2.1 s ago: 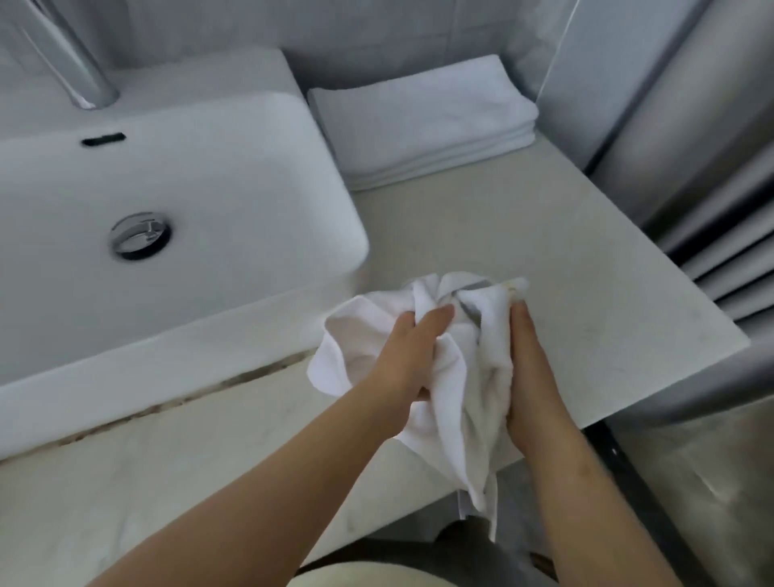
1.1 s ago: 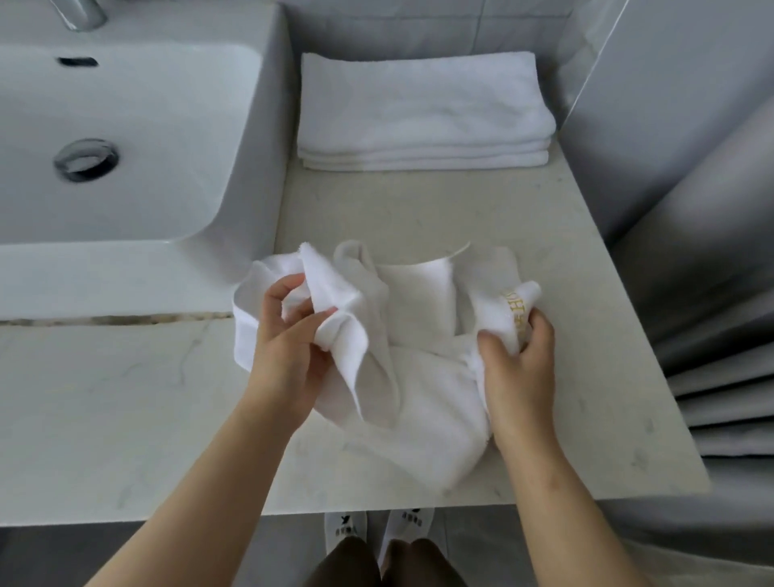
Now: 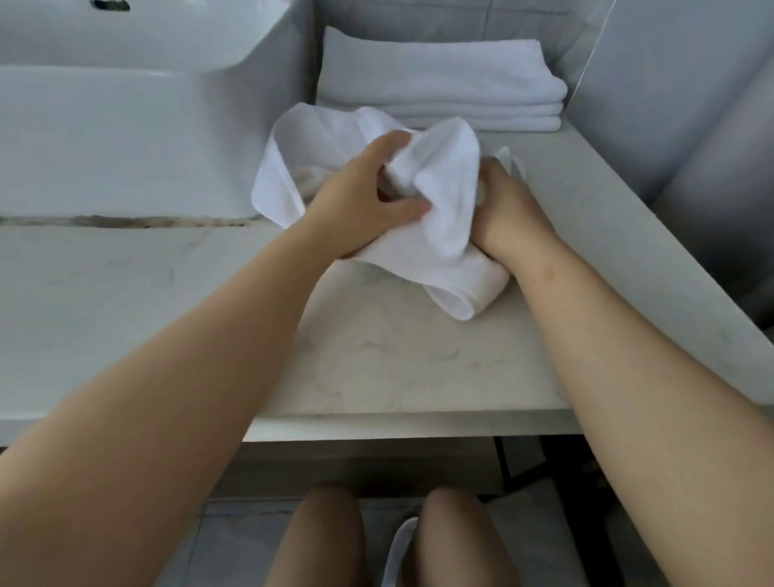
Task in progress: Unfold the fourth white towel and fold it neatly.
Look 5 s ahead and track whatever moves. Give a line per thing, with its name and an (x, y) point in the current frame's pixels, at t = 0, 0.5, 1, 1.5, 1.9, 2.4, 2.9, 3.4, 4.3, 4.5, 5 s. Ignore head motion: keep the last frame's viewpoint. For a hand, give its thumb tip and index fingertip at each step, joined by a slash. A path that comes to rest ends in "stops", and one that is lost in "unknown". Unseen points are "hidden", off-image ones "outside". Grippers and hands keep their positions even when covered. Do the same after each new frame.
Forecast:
white towel with gold lettering: (405, 212) (408, 177) (423, 218) (436, 244) (434, 283) (434, 292) (437, 293) (426, 280) (432, 258) (435, 251) (429, 239)
left hand: (430, 199)/(409, 130) (396, 125)/(364, 108) (359, 137)/(298, 86) (425, 158)/(373, 198) (401, 156)/(404, 149) (389, 184)/(379, 198) (394, 195)/(384, 172) (382, 189)/(374, 168) (366, 168)/(368, 148) (361, 160)/(368, 140) (378, 117)/(388, 130)
right hand: (438, 190)/(457, 167) (449, 178)/(460, 146) (488, 177)/(514, 120) (451, 203)/(458, 178) (460, 196)/(459, 196) (496, 143)/(480, 150) (466, 192)/(476, 198) (447, 156)/(478, 192) (485, 156)/(496, 141) (485, 146)/(504, 127) (479, 146)/(482, 125)

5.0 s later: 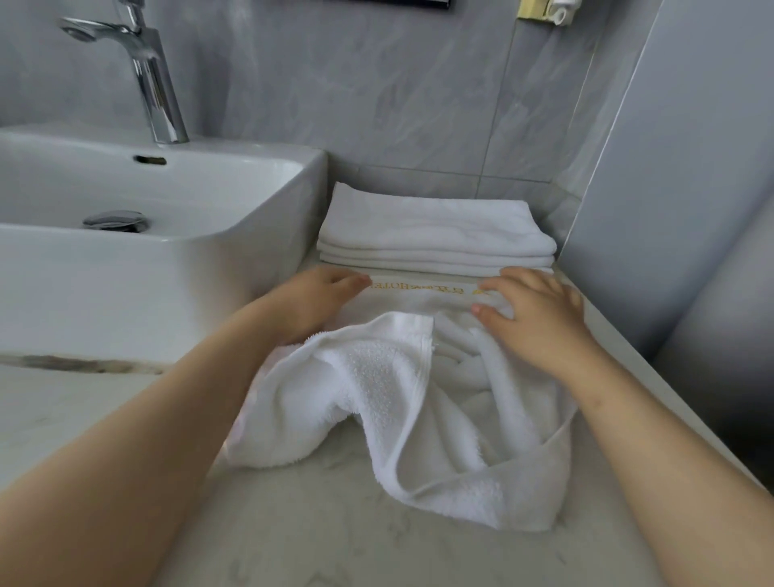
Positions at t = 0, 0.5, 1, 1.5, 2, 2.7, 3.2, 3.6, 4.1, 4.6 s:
white towel with gold lettering: (417, 393) (416, 399) (401, 397) (426, 459) (394, 556) (406, 505) (426, 497) (418, 480) (413, 444) (413, 438)
left hand: (368, 271)/(379, 281) (366, 394)/(363, 355) (289, 368)/(304, 354) (345, 417)/(365, 422) (282, 443)/(273, 495) (322, 357)/(300, 339) (383, 373)/(375, 337) (364, 316)/(343, 296) (386, 325)/(377, 293) (380, 311)/(379, 269)
right hand: (469, 301)/(473, 280) (343, 535)/(399, 399) (471, 435)/(456, 400) (576, 456)/(558, 490) (625, 395)/(547, 422) (550, 408)/(544, 432) (474, 372)/(484, 378) (476, 335)/(509, 309) (452, 329)/(471, 303) (459, 321)/(474, 295)

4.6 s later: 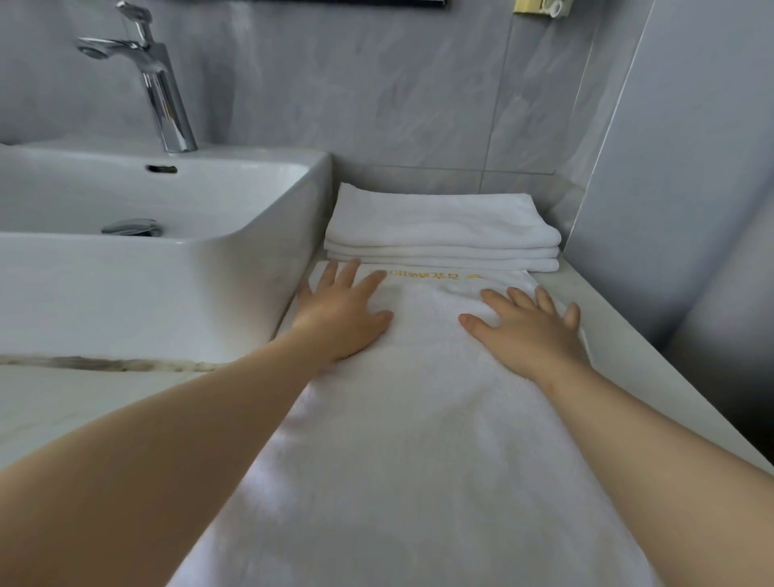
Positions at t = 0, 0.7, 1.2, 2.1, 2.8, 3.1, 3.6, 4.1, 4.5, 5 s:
white towel with gold lettering: (423, 430) (432, 473) (436, 510) (445, 552) (458, 564) (463, 556) (467, 582) (466, 585) outside (424, 548)
left hand: (387, 306)/(385, 266) (410, 378)/(398, 335) (420, 464)/(421, 402) (432, 510)/(421, 424) (434, 508)/(420, 423) (434, 507)/(419, 422) (401, 495)/(388, 470) (417, 541)/(380, 504) (413, 545)/(381, 489) outside/(419, 422)
right hand: (466, 313)/(481, 288) (445, 414)/(445, 361) (456, 433)/(457, 378) outside outside outside outside outside outside (703, 428)/(570, 382)

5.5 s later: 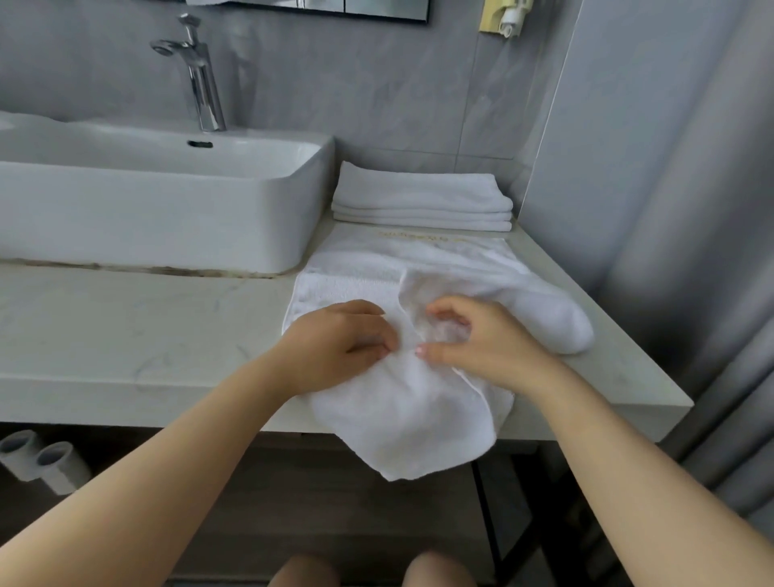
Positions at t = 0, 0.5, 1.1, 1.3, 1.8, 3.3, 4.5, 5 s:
white towel with gold lettering: (411, 333) (418, 333) (418, 301) (411, 301) (420, 296) (426, 285) (417, 320) (419, 309)
left hand: (385, 348)/(398, 348) (401, 405)/(404, 365) (361, 289)/(368, 273) (385, 312)/(391, 323) (393, 314)/(390, 313) (342, 173)/(351, 173) (352, 239)/(353, 235) (354, 233)/(353, 227)
right hand: (413, 353)/(415, 320) (513, 283)/(498, 287) (507, 289)/(500, 289) (503, 290)/(498, 285) (506, 281)/(492, 285) (519, 182)/(514, 200) (502, 249)/(516, 246) (503, 235)/(517, 243)

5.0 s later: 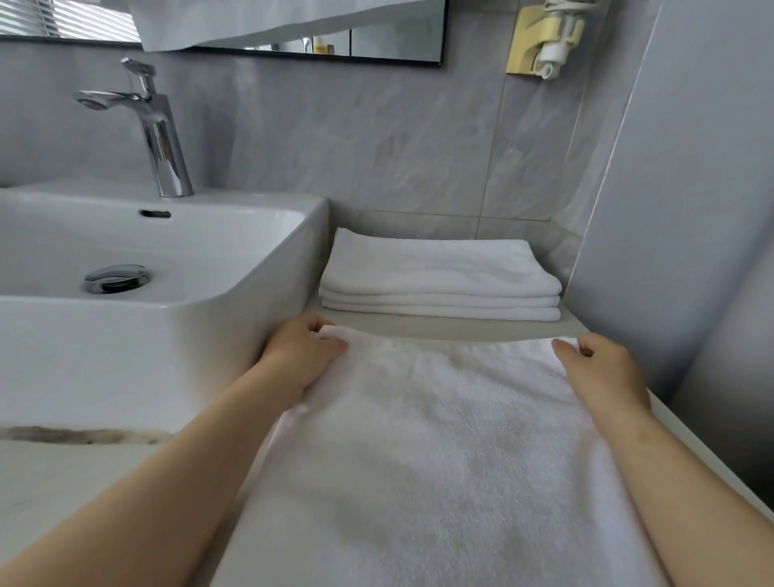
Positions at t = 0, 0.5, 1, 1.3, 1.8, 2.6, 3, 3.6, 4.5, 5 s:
white towel with gold lettering: (441, 466) (446, 440) (456, 425) (457, 425) (463, 414) (463, 392) (469, 377) (467, 402) (478, 387) (477, 356)
left hand: (345, 342)/(343, 335) (352, 312)/(353, 318) (352, 281)/(341, 301) (360, 293)/(358, 298) (350, 280)/(339, 290) (345, 254)/(339, 265) (334, 230)/(323, 244) (340, 280)/(336, 277) (326, 256)/(334, 245) (321, 214)/(319, 209)
right hand: (560, 342)/(586, 360) (570, 330)/(578, 348) (601, 314)/(604, 322) (601, 310)/(601, 320) (603, 298)/(595, 311) (594, 284)/(589, 287) (618, 267)/(617, 269) (596, 292)/(610, 291) (635, 242)/(648, 229) (669, 214)/(686, 202)

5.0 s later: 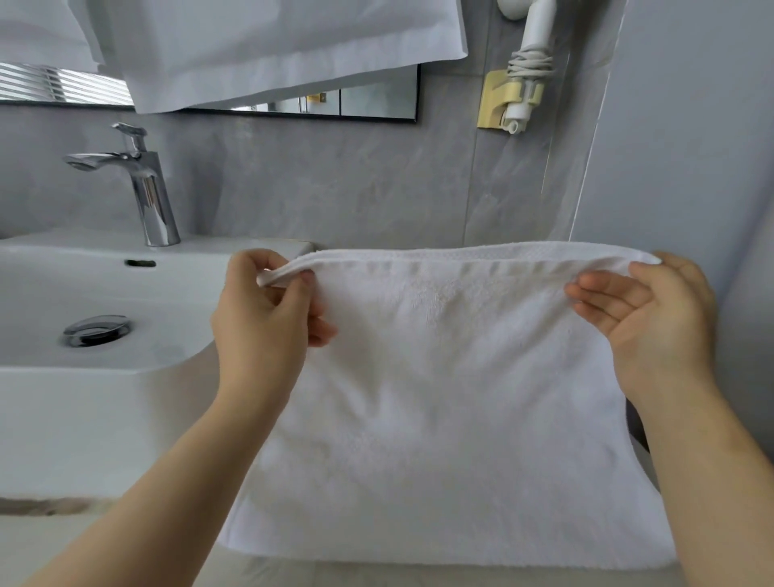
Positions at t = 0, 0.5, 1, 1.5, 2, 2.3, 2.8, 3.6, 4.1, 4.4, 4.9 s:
white towel with gold lettering: (447, 411) (437, 367) (437, 426) (429, 454) (428, 473) (437, 546) outside outside outside outside (439, 573)
left hand: (294, 273)/(290, 271) (227, 213)/(198, 204) (295, 269)/(289, 254) (380, 392)/(345, 325) (384, 446)/(372, 401) (381, 514)/(370, 446) (255, 454)/(243, 432) (270, 442)/(266, 462) (288, 449)/(275, 466) (255, 487)/(254, 501) (261, 446)/(259, 445)
right hand: (624, 267)/(637, 257) (678, 211)/(694, 199) (597, 272)/(607, 266) (490, 357)/(523, 319) (447, 432)/(441, 400) (459, 491)/(450, 444) (612, 483)/(615, 465) (618, 480)/(605, 480) (581, 482)/(589, 468) (591, 476)/(634, 490) (578, 456)/(588, 468)

